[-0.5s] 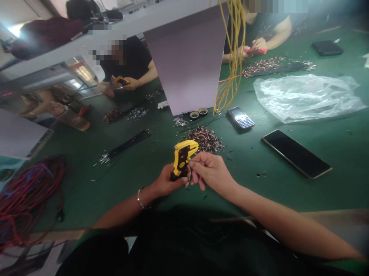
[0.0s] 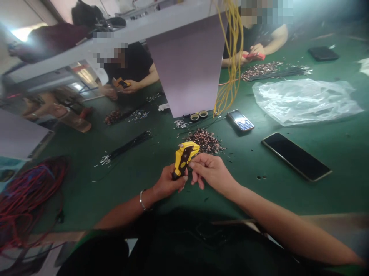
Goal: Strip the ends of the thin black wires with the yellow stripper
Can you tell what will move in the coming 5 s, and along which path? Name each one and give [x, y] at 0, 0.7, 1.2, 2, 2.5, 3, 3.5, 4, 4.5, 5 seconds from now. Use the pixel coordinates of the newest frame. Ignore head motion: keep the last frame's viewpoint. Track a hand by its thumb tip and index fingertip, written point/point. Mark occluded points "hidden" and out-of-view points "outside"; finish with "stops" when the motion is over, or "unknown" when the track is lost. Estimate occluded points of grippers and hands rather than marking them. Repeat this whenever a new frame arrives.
yellow and black wire stripper: [183, 159] [181, 160] [183, 163] [183, 164] [184, 164] [184, 165] [183, 164] [177, 156] [177, 153] [179, 155]
thin black wire: [191, 169] [204, 162] [207, 160] [207, 161] [208, 161] [208, 162] [208, 161] [207, 160] [197, 174] [196, 176]
left hand: [190, 178]/[186, 176] [174, 187]/[190, 176] [175, 191]/[192, 180] [178, 192]/[191, 181] [179, 191]/[190, 182] [184, 189]/[189, 184] [186, 188]/[187, 183] [180, 183]/[187, 173] [188, 174]/[186, 165] [188, 175]/[186, 167]
right hand: [189, 164]/[192, 171] [207, 153]/[209, 154] [206, 157]/[205, 157] [206, 158]/[208, 159] [206, 158]/[208, 160] [206, 158]/[208, 159] [206, 158]/[209, 159] [207, 158]/[209, 159] [198, 176]/[198, 179] [196, 178]/[195, 182]

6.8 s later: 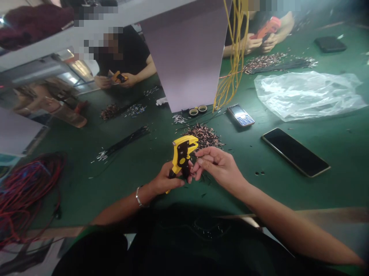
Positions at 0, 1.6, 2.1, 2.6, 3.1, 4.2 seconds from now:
right hand: [198, 160]/[200, 158] [192, 163]/[197, 164] [192, 162]/[199, 168] stops

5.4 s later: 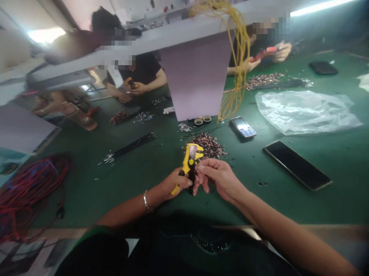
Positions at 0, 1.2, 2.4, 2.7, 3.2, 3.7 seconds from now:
yellow and black wire stripper: [189, 163] [193, 176] [194, 180] [195, 179] [194, 183] [196, 182]
left hand: [191, 185]/[197, 180] [195, 195]/[201, 179] [196, 200]/[201, 184] [197, 200]/[202, 184] [197, 203]/[201, 187] [198, 204]/[203, 187]

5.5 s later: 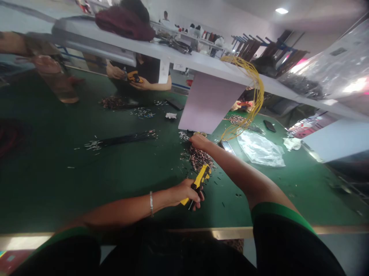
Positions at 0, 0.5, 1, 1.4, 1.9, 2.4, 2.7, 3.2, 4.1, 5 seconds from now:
small bunch of thin black wires: hidden hidden hidden [200, 137] [203, 144] [210, 140] [214, 137] [205, 137] [218, 130] [234, 176]

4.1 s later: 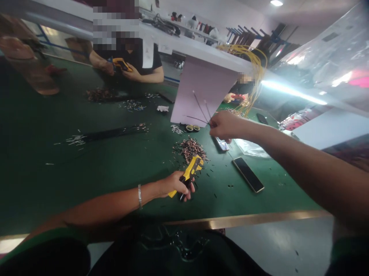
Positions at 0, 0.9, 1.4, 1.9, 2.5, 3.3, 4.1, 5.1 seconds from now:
yellow and black wire stripper: [189, 176] [189, 175] [190, 175] [189, 176] [189, 174] [184, 161] [186, 161] [187, 158]
small bunch of thin black wires: [209, 121] [226, 168] stops
thin black wire: hidden hidden hidden [189, 141] [199, 141] [200, 153] [196, 160] [200, 157]
left hand: [187, 193]/[192, 181] [186, 194]/[193, 181] [186, 194]/[193, 181] [186, 194]/[192, 181] [185, 193]/[193, 180] [184, 180]/[190, 168] [186, 181]/[192, 168] [185, 178]/[192, 166]
right hand: [213, 134]/[213, 138] [196, 136]/[194, 138] [194, 140]/[193, 142] [191, 142]/[189, 142] [199, 141]/[199, 141] [202, 152]/[200, 149] [197, 163]/[194, 156] [202, 154]/[199, 155]

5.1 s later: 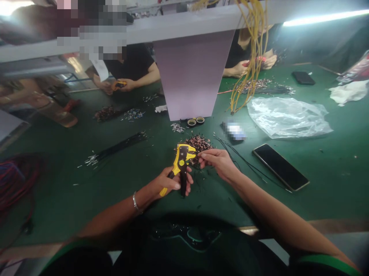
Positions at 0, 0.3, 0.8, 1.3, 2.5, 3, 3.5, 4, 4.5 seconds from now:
left hand: [178, 189]/[189, 171] [178, 189]/[190, 170] [178, 190]/[190, 170] [179, 194]/[191, 171] [177, 193]/[191, 175] [176, 193]/[190, 175] [178, 194]/[192, 176] [181, 192]/[190, 180] [184, 191]/[189, 182]
right hand: [199, 155]/[198, 155] [203, 152]/[200, 153] [203, 154]/[202, 152] [201, 156]/[200, 153] [199, 158]/[199, 160] [201, 157]/[201, 158] [200, 159]/[201, 161] stops

